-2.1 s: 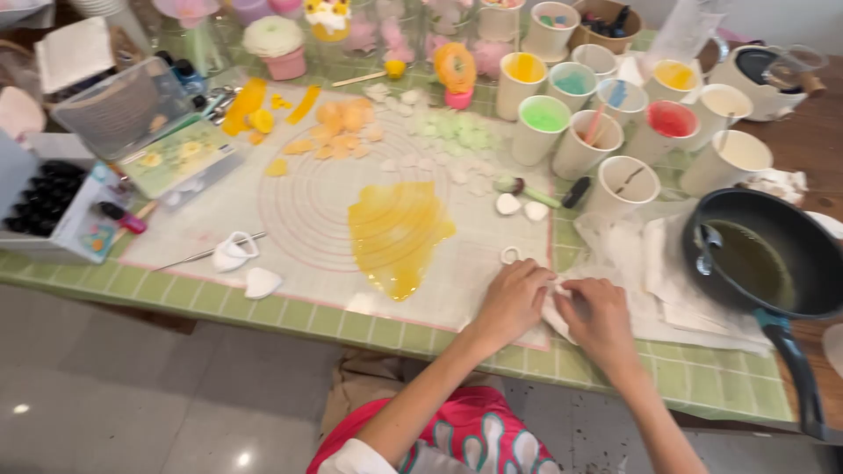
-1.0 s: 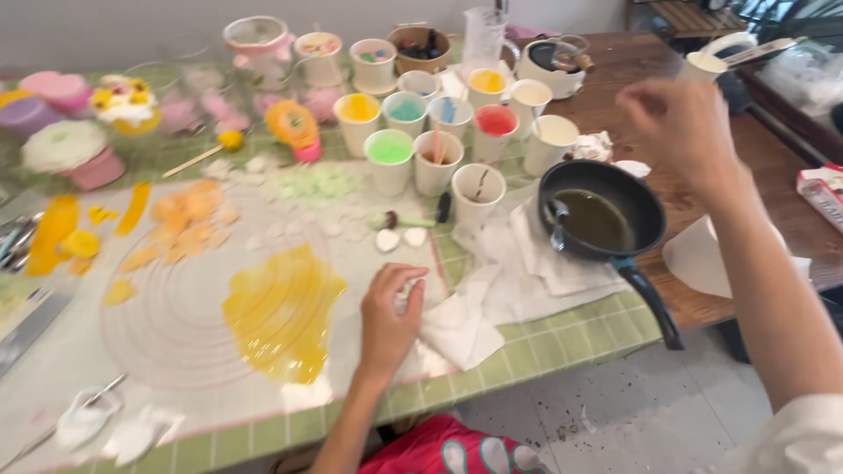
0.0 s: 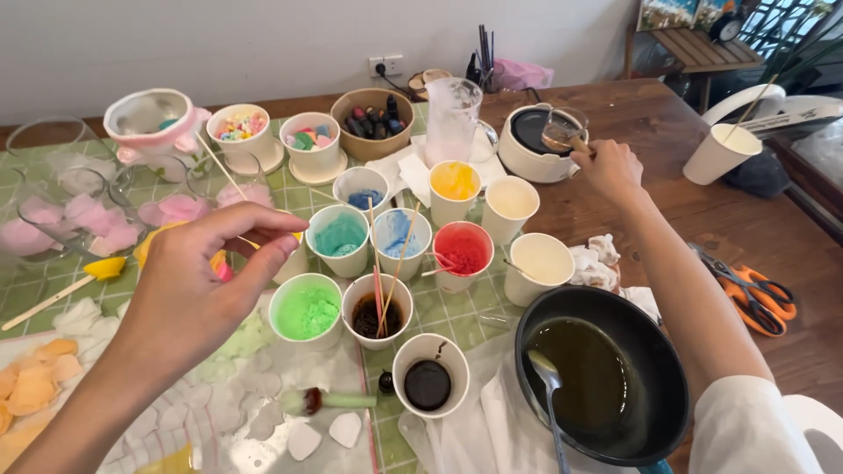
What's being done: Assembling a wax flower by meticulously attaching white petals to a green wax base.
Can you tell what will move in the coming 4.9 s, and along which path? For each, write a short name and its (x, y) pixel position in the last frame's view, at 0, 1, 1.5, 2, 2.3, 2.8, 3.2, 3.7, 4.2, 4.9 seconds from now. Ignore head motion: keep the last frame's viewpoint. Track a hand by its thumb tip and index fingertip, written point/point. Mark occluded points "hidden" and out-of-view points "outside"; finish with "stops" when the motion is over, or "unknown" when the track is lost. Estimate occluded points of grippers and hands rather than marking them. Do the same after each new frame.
glass cup with wooden handle: (564, 130) (692, 129) outside outside outside outside (421, 468) (403, 455) stops
clear plastic measuring pitcher: (453, 121) (453, 121) (453, 121) (453, 121) (453, 121) (453, 121) (453, 121) (453, 121) (453, 121) (505, 47)
left hand: (284, 249)/(298, 225) (331, 420)/(340, 395) outside outside outside outside/(362, 472) outside/(341, 473) (356, 414)/(352, 396) (431, 231)/(427, 221) (409, 182)/(406, 181)
right hand: (573, 155)/(586, 154) (717, 140)/(716, 124) (681, 449)/(677, 401) outside outside outside outside (676, 132)/(672, 119) (555, 112)/(558, 105) (514, 118)/(516, 131)

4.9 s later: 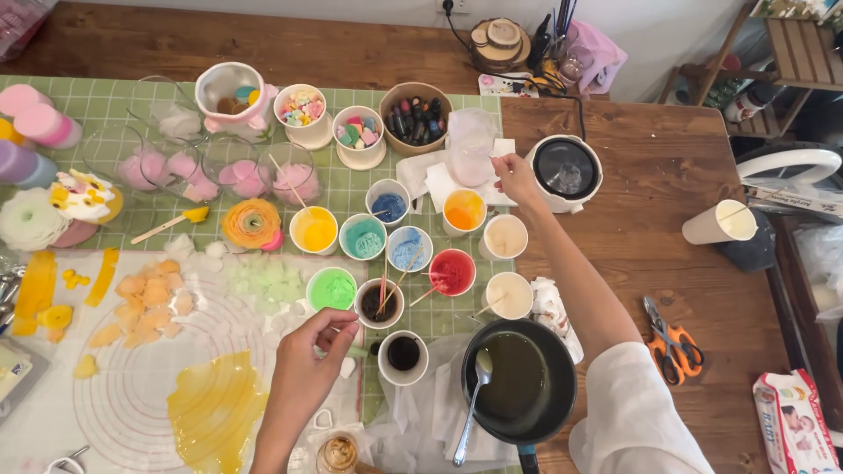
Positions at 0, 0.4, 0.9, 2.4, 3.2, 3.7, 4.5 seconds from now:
clear plastic measuring pitcher: (472, 146) (496, 147) (540, 148) outside stops
left hand: (354, 329)/(355, 317) (360, 329)/(360, 316) (355, 331)/(357, 319) (323, 447)/(326, 432) outside outside outside
right hand: (494, 159)/(495, 168) (519, 179)/(517, 183) (560, 179)/(556, 186) (510, 379)/(506, 367) (467, 464)/(461, 438) outside outside/(446, 466)

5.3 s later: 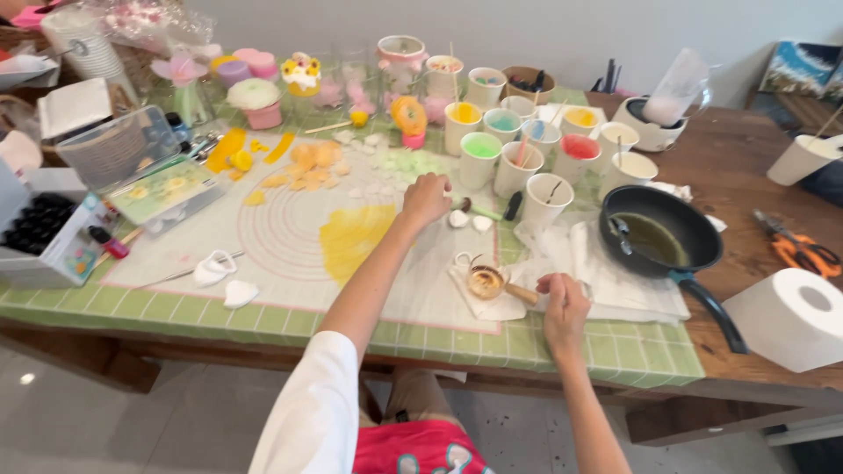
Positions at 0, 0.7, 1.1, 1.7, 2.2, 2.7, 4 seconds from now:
green wax flower base with wick: (472, 207) (470, 183) (446, 250) (506, 327) (496, 361) (492, 334) (532, 329)
left hand: (447, 201)/(447, 190) (465, 190)/(460, 177) (448, 270)/(448, 245) (492, 368)/(485, 287) (495, 398)/(501, 338) (486, 363)/(493, 317) (429, 184)/(428, 176)
right hand: (557, 276)/(543, 282) (557, 275)/(541, 281) (557, 289)/(565, 270) (496, 337)/(507, 314) (491, 362)/(503, 322) (489, 350)/(503, 318) (519, 334)/(525, 313)

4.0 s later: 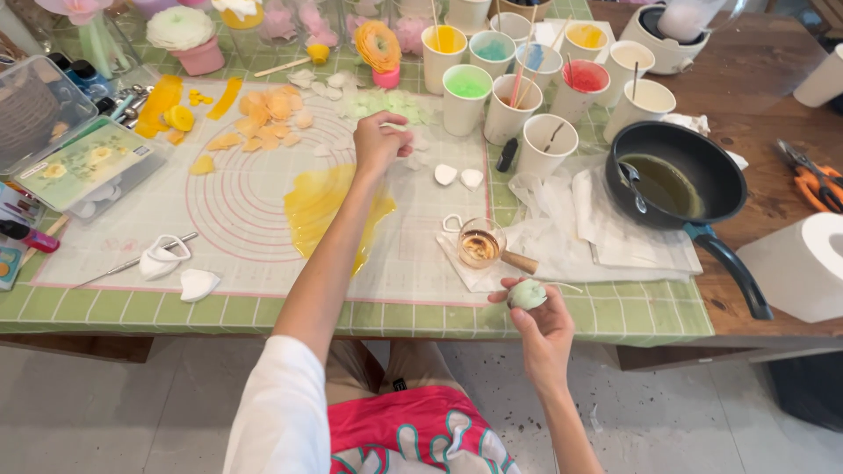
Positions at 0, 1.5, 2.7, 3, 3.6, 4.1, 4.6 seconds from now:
green wax flower base with wick: (527, 295) (529, 292) (541, 279) (516, 282) (540, 259) (541, 279) (530, 293)
thin white wax petal: (394, 126) (484, 231) (480, 236) (485, 238) (485, 242) (515, 236) (530, 278)
left hand: (406, 136)/(403, 126) (477, 225)/(476, 224) (475, 231)/(477, 228) (479, 233)/(479, 228) (479, 237)/(481, 232) (508, 237)/(508, 229) (525, 272)/(522, 270)
right hand: (513, 309)/(519, 285) (514, 311)/(541, 270) (528, 298)/(551, 267) (500, 300)/(534, 253) (551, 272)/(544, 242) (526, 297)/(556, 250) (517, 309)/(550, 248)

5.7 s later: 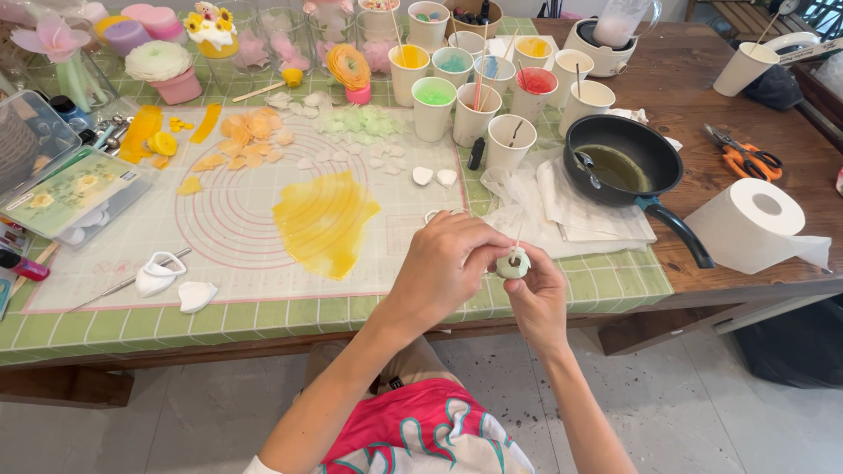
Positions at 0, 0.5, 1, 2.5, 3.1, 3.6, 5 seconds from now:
green wax flower base with wick: (512, 263) (487, 282) (481, 312) (476, 273) (483, 269) (499, 259) (539, 260)
left hand: (501, 251)/(505, 245) (466, 279)/(481, 257) (463, 311)/(475, 291) (463, 266)/(469, 257) (453, 257)/(463, 246) (369, 161)/(364, 164) (462, 220)/(464, 222)
right hand: (508, 283)/(510, 242) (490, 300)/(476, 265) (478, 329)/(470, 294) (469, 288)/(476, 258) (471, 284)/(474, 255) (485, 271)/(492, 244) (526, 272)/(534, 255)

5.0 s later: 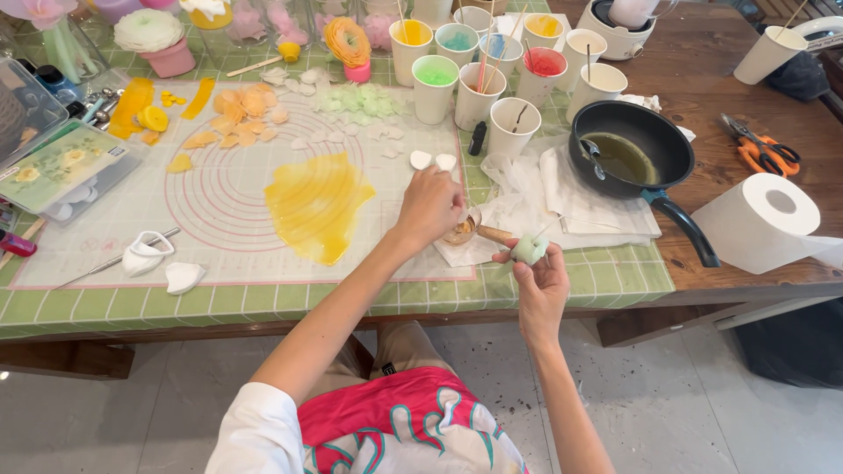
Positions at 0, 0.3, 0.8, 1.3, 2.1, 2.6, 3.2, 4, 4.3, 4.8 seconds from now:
green wax flower base with wick: (529, 250) (528, 249) (523, 247) (522, 248) (503, 252) (521, 245) (532, 241) (529, 247) (525, 247) (517, 246)
thin white wax petal: hidden hidden hidden hidden hidden hidden hidden (466, 196) (468, 193) (520, 226)
left hand: (455, 205)/(456, 207) (451, 197)/(461, 186) (456, 196)/(454, 196) (448, 195)/(448, 191) (368, 136)/(365, 127) (370, 134)/(371, 133) (461, 208)/(477, 191) (456, 204)/(468, 187) (463, 192)/(470, 182) (510, 223)/(522, 215)
right hand: (514, 262)/(524, 244) (515, 261)/(522, 244) (508, 261)/(516, 244) (512, 259)/(514, 241) (497, 270)/(498, 242) (529, 256)/(513, 237) (529, 257)/(528, 235) (516, 263)/(527, 237) (512, 264)/(527, 233) (500, 264)/(530, 213)

